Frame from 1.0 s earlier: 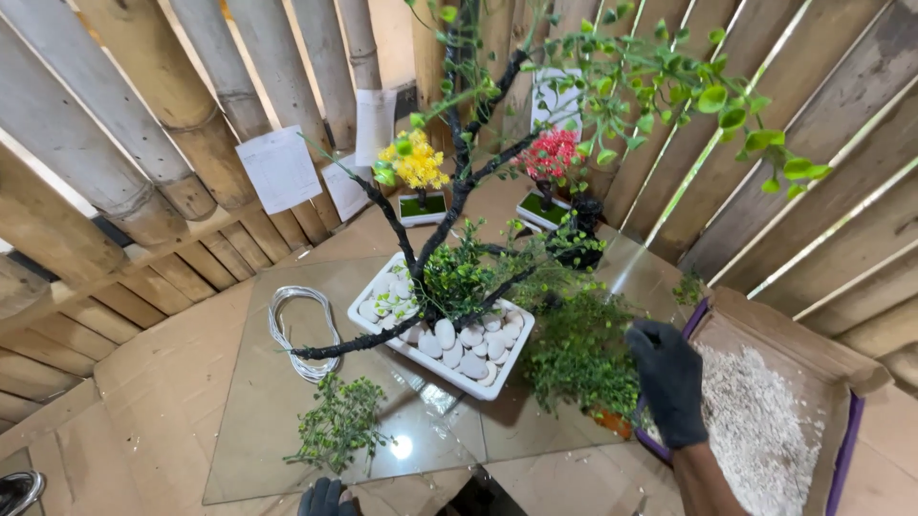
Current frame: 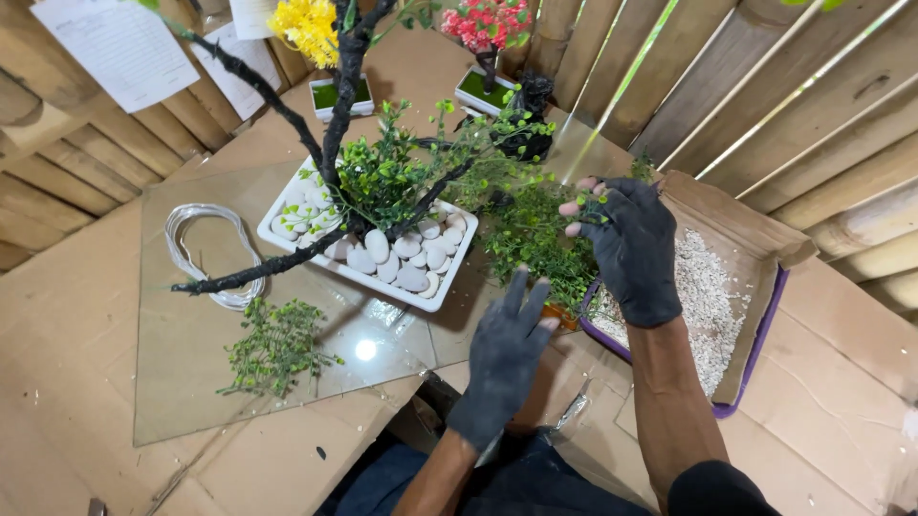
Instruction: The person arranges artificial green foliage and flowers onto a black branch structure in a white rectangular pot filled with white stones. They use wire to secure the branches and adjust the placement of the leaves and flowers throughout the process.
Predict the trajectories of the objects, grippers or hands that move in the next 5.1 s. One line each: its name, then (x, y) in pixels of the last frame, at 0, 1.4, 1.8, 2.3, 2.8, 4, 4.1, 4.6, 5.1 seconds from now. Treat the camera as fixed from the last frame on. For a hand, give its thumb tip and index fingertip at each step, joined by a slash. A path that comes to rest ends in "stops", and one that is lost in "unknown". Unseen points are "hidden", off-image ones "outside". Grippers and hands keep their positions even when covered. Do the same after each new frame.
green round-leaf sprig: (585, 205) (599, 238) (575, 236) (520, 222) (506, 177) (578, 142) (576, 136) (593, 27) outside
left hand: (558, 319)/(552, 284) (517, 314)/(534, 293) (536, 320)/(534, 304) (469, 276)/(472, 254) (444, 254)/(445, 229) (445, 124)/(435, 105) (451, 116)/(430, 101) (434, 33)/outside (422, 10)/outside
right hand: (606, 191)/(594, 188) (601, 205)/(601, 201) (598, 198)/(579, 197) (579, 203)/(568, 170) (500, 247)/(492, 227) (463, 152)/(463, 139) (463, 148)/(470, 128) (468, 4)/(474, 43) outside/(467, 14)

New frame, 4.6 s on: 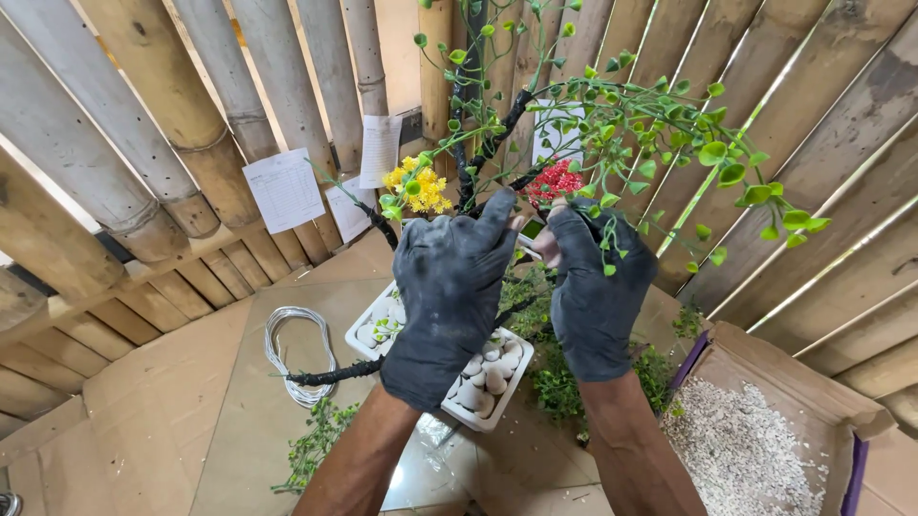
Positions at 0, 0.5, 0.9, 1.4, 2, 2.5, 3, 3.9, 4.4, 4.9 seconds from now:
green round-leaf sprig: (634, 235) (629, 206) (626, 203) (622, 205) (608, 213) (607, 230) (626, 247) stops
left hand: (521, 220)/(507, 183) (513, 205)/(505, 172) (515, 205)/(504, 173) (521, 208)/(505, 183) (519, 198)/(512, 168) (517, 208)/(501, 177) (499, 259)/(485, 236) (349, 483)/(350, 474) unknown
right hand: (548, 210)/(550, 232) (540, 201)/(545, 212) (528, 201)/(538, 201) (527, 200)/(541, 202) (529, 208)/(548, 195) (533, 223)/(556, 209) (532, 289)/(533, 273) (583, 439)/(588, 418) (583, 454)/(579, 434) (576, 458)/(576, 436)

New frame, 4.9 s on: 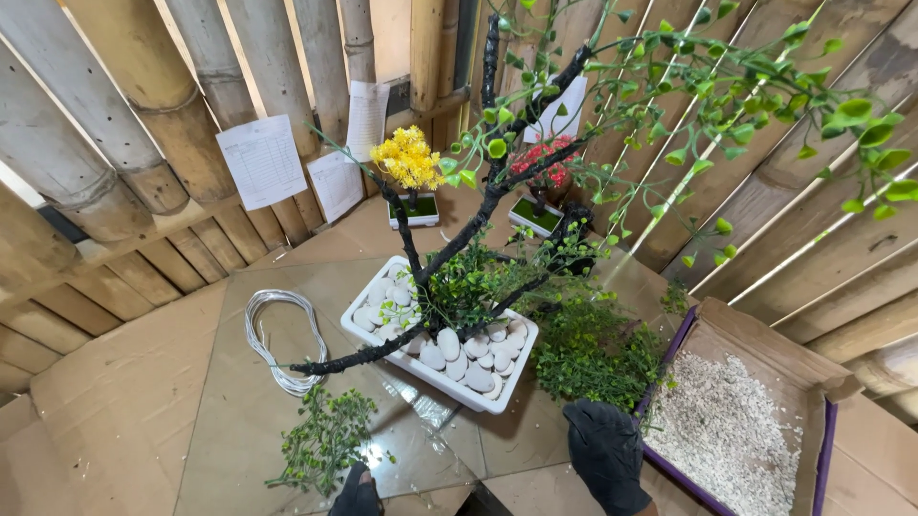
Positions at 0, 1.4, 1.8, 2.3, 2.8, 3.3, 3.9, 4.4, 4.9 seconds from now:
green round-leaf sprig: hidden hidden (648, 329) (641, 335) (550, 362) (493, 361) (530, 330) (485, 334) (481, 363)
left hand: (385, 494)/(369, 470) (361, 472)/(355, 463) (356, 476)/(353, 478) (474, 505)/(468, 496) (585, 395)/(582, 390) (543, 386)/(535, 381) (574, 390)/(554, 353) (551, 368)/(542, 365) (541, 346)/(532, 315)
right hand: (569, 425)/(569, 404) (635, 355)/(629, 355) (676, 325)/(672, 324) (696, 345)/(686, 342) (602, 407)/(597, 392) (581, 412)/(589, 386) (595, 363)/(591, 349) (575, 333)/(565, 321) (581, 326)/(568, 311)

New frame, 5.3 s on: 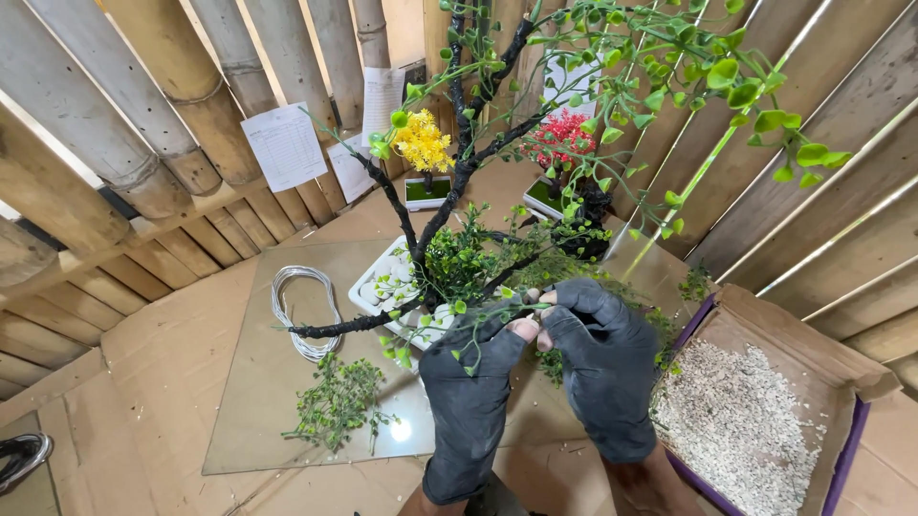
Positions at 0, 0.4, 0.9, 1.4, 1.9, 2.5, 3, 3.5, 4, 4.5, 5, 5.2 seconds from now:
green round-leaf sprig: (456, 327) (452, 329) (458, 318) (421, 233) (431, 188) (441, 184) (436, 190) (444, 182) (505, 216) (516, 216) (500, 215) (498, 218)
left hand: (524, 324)/(524, 305) (523, 315)/(521, 295) (515, 287)/(502, 265) (481, 201)/(465, 188) (472, 157)/(461, 138) (458, 173)/(472, 146) (460, 170)/(468, 144) (467, 167)/(451, 138) (498, 172)/(496, 132) (484, 163)/(492, 136) (478, 159)/(484, 137) (481, 155)/(477, 134)
right hand: (553, 309)/(553, 296) (540, 313)/(547, 296) (528, 281)/(537, 270) (511, 237)/(504, 225) (500, 222)/(492, 200) (511, 206)/(521, 180) (503, 203)/(516, 167) (508, 207)/(529, 165) (524, 199)/(531, 161) (526, 182)/(518, 151) (527, 178)/(504, 156) (529, 179)/(501, 160)

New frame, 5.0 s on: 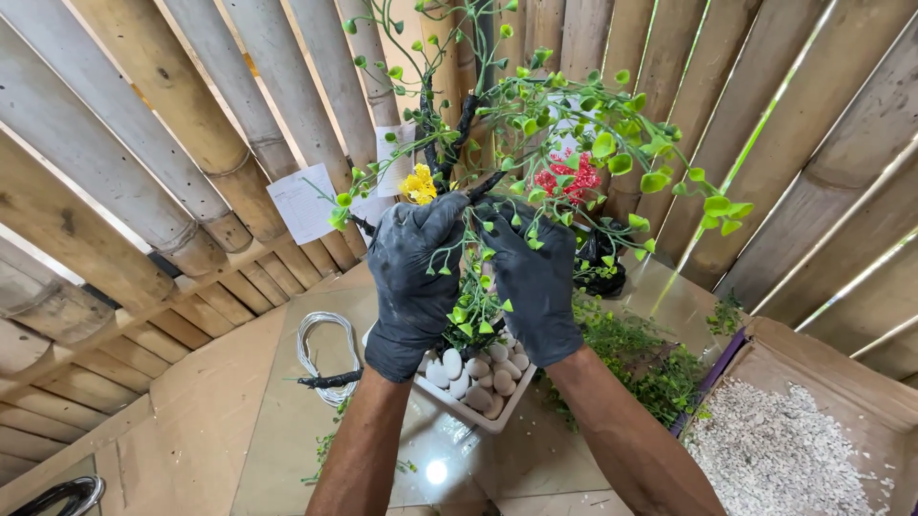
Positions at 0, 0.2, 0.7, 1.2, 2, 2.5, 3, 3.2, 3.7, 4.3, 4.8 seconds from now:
green round-leaf sprig: (469, 272) (466, 276) (467, 289) (462, 309) stops
left hand: (460, 215)/(463, 195) (462, 211)/(455, 193) (460, 213)/(443, 199) (402, 296)/(391, 286) (297, 408)/(284, 390) (346, 352)/(343, 339) (368, 347)/(372, 334) (369, 345)/(379, 342) (396, 353)/(386, 345) (394, 378)/(382, 387) (389, 385)/(381, 399)
right hand: (508, 230)/(489, 208) (509, 230)/(486, 213) (529, 235)/(499, 224) (535, 296)/(533, 280) (548, 398)/(559, 371) (512, 428)/(537, 390) (501, 421)/(532, 384) (506, 422)/(531, 386) (525, 415)/(534, 378) (527, 391)/(534, 349) (523, 375)/(528, 331)

